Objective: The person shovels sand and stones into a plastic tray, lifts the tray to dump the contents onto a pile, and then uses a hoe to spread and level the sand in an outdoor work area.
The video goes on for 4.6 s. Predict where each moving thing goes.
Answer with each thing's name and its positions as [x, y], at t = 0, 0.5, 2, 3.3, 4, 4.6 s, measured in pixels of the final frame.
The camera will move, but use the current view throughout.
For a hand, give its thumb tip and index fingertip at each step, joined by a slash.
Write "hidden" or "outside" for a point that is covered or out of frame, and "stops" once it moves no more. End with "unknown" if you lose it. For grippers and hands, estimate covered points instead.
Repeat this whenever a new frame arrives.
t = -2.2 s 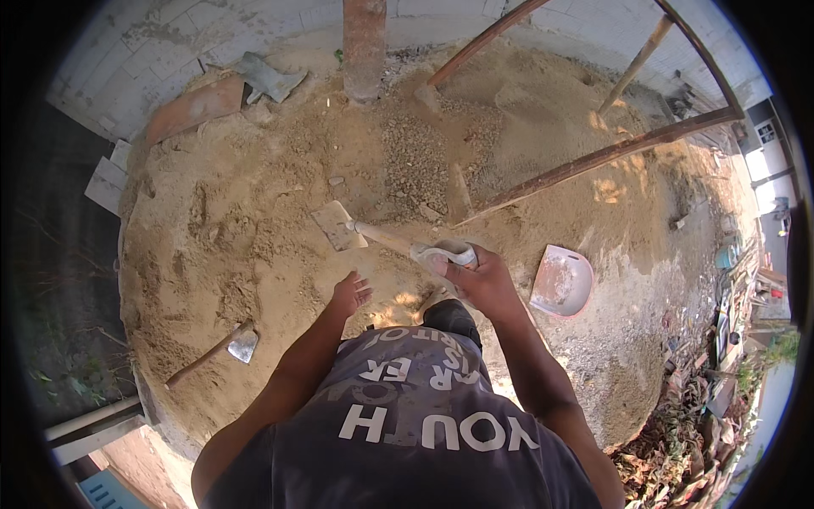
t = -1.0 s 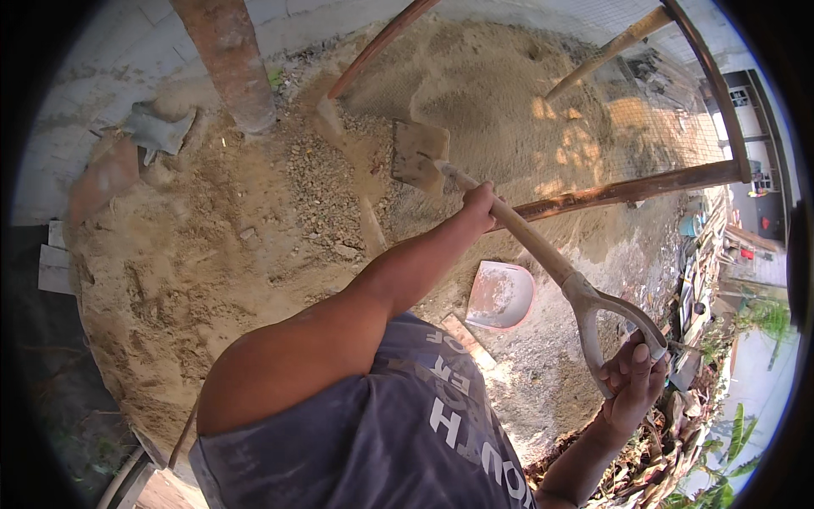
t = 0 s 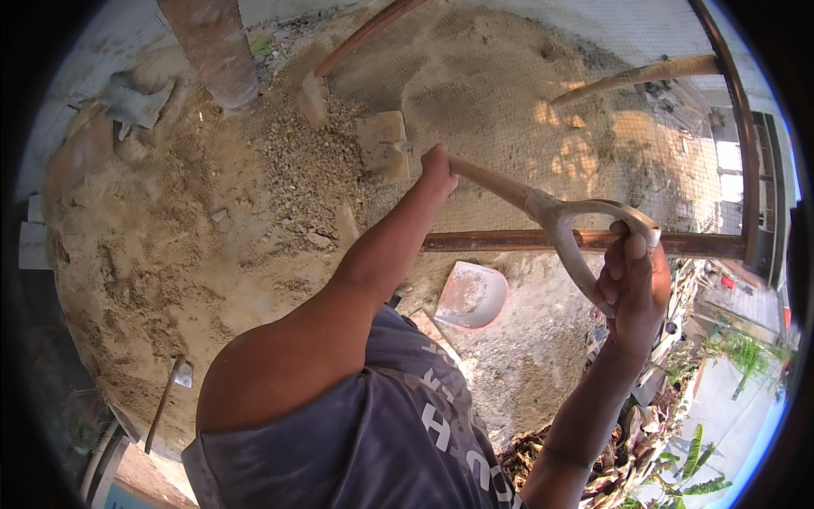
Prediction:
D-handle shovel: [490, 182] [476, 167] [448, 83] [427, 74] [437, 112] [447, 151]
left hand: [445, 143]/[444, 147] [442, 155]/[440, 159] [418, 84]/[423, 88] [393, 85]/[399, 88] [408, 118]/[411, 123] [410, 140]/[414, 145]
right hand: [649, 231]/[619, 226] [610, 143]/[583, 154] [559, 6]/[549, 21] outside/[543, 10] [566, 25]/[557, 46] [607, 118]/[587, 134]

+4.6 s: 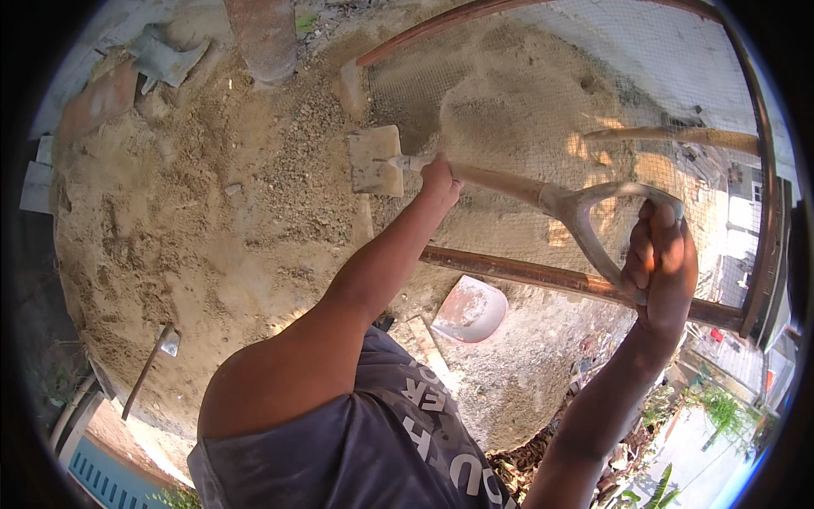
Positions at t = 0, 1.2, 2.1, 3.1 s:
D-handle shovel: [490, 179] [385, 386] [458, 378] [473, 198]
left hand: [444, 152]/[445, 157] [365, 349]/[361, 346] [443, 336]/[444, 340] [438, 195]/[444, 198]
right hand: [670, 207]/[645, 212] [438, 494]/[442, 490] outside [625, 310]/[609, 288]

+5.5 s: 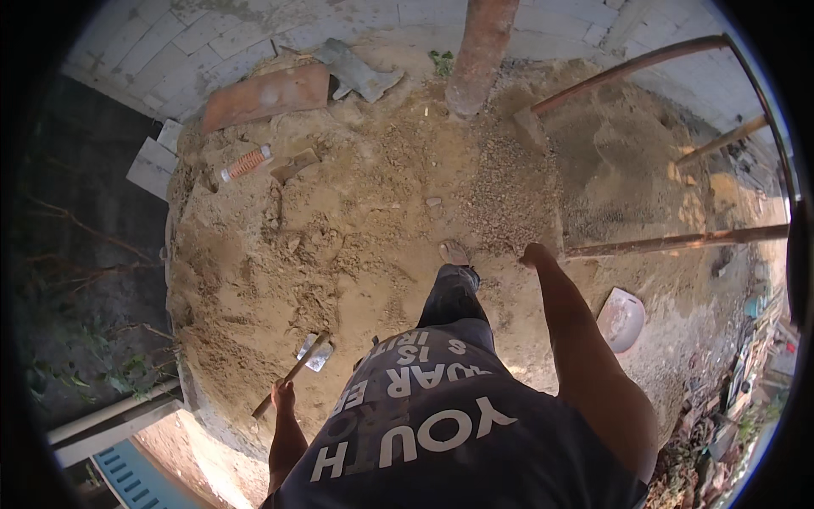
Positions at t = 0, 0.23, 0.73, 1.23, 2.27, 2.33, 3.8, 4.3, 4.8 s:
pink plastic scoop tray: [621, 319] [621, 319] [621, 319] [621, 319] [621, 319] [621, 319] [602, 333] [515, 316] [509, 314]
left hand: [288, 388]/[279, 383] [276, 375]/[274, 376] [485, 316]/[484, 317] [552, 382]/[547, 376] [586, 400]/[580, 378] [582, 407]/[574, 383] [567, 410]/[552, 399] [565, 413]/[544, 410] [561, 403]/[542, 404]
right hand: [511, 258]/[521, 250] [581, 375]/[576, 376] [450, 474]/[448, 477] [569, 465]/[566, 464] [617, 411]/[620, 404] [614, 407]/[616, 398] [601, 367]/[599, 367] [517, 356]/[519, 352] [617, 339]/[619, 332]

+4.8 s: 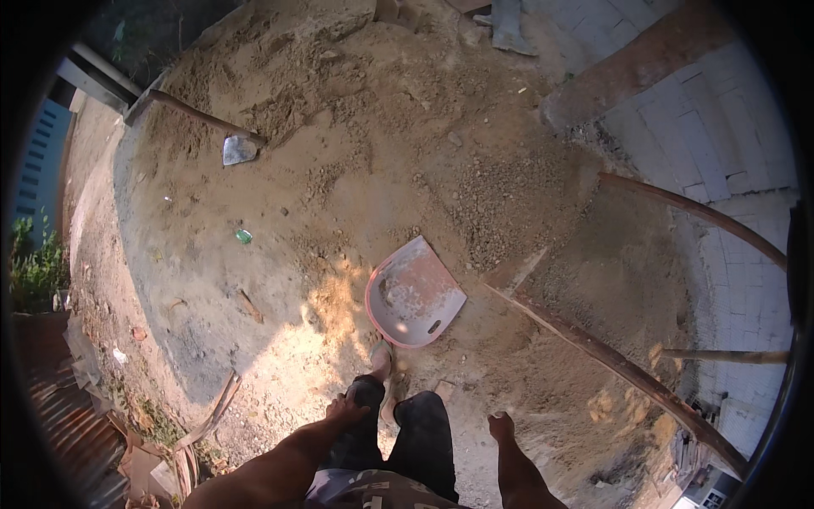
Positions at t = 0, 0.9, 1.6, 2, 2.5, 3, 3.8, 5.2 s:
wooden-handled hoe: [210, 120] [210, 120] [193, 125] [240, 160] [428, 266] [552, 251] [482, 272] [465, 287]
left hand: [371, 410]/[353, 390] [177, 192]/[169, 182] [139, 132]/[135, 130] [231, 176]/[227, 179] [412, 356]/[391, 346] [556, 277]/[546, 270] [442, 348]/[429, 338] [425, 364]/[419, 352]
right hand: [488, 416]/[495, 412] [510, 334]/[513, 334] [457, 317]/[455, 327] [405, 238]/[404, 246] [442, 217]/[446, 231] [574, 205]/[572, 209] [487, 253]/[492, 256] [461, 273]/[474, 273]

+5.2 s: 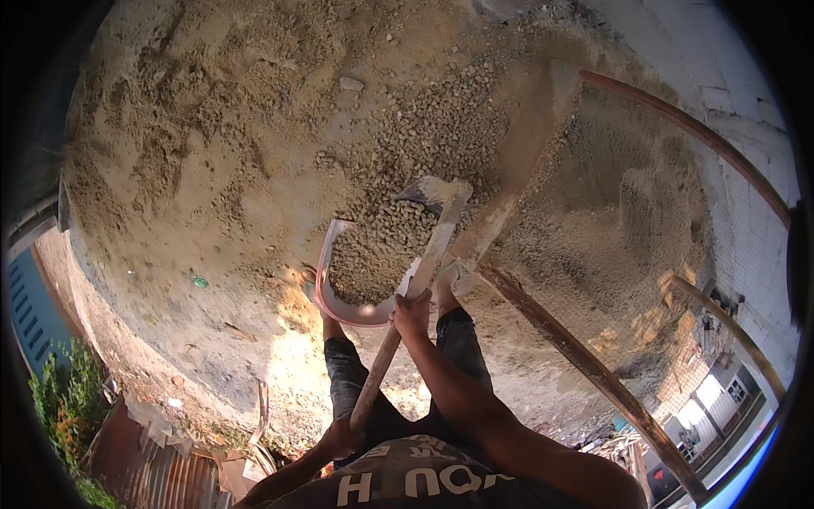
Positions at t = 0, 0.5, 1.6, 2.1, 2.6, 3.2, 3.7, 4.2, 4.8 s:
wooden-handled hoe: [413, 293] [519, 182] [484, 225] [403, 307] [498, 150] [435, 220] [375, 349] [500, 216] [435, 287]
left hand: [364, 431]/[360, 413] [512, 264]/[506, 255] [458, 327]/[454, 317] [360, 437]/[356, 426] [446, 223]/[439, 205] [392, 318]/[385, 309] [334, 446]/[326, 444] [479, 322]/[467, 314] [435, 384]/[427, 389]
right hand: [397, 296]/[414, 288] [512, 136]/[512, 142] [481, 189]/[491, 187] [394, 301]/[410, 297] [511, 122]/[510, 124] [431, 206]/[444, 211] [359, 348]/[371, 346] [492, 200]/[504, 191] [432, 277]/[457, 251]

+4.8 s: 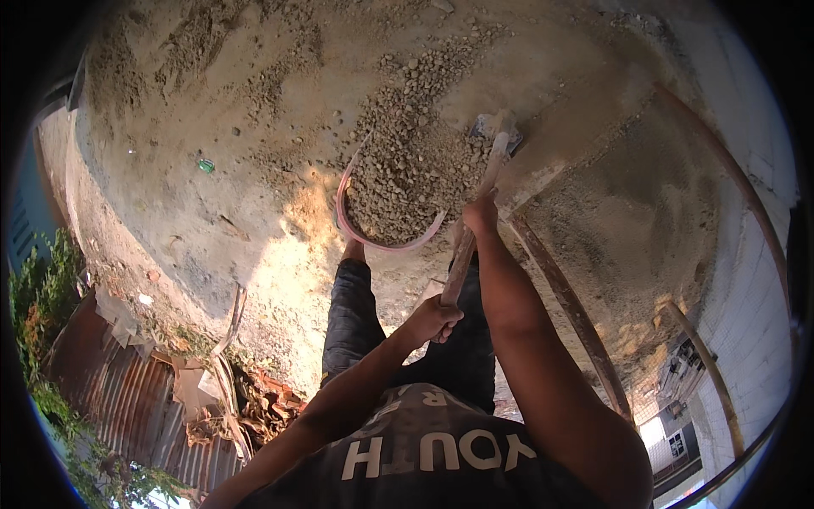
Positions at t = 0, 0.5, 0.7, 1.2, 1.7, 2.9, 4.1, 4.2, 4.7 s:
wooden-handled hoe: [478, 214] [401, 239] [411, 214] [457, 190] [466, 112] [449, 88] [441, 225] [460, 207] [400, 259]
left hand: [462, 315]/[451, 318] [372, 349]/[367, 349] [387, 333]/[384, 333] [442, 338]/[438, 332] [416, 164]/[409, 159] [407, 155]/[399, 144] [383, 307]/[377, 305] [411, 280]/[408, 274] [340, 338]/[336, 330]
right hand: [470, 206]/[501, 188] [399, 238]/[433, 216] [400, 225]/[428, 199] [444, 194]/[464, 176] [480, 86]/[475, 92] [453, 58]/[454, 66] [429, 214]/[434, 218] [455, 183]/[455, 190] [396, 245]/[408, 248]

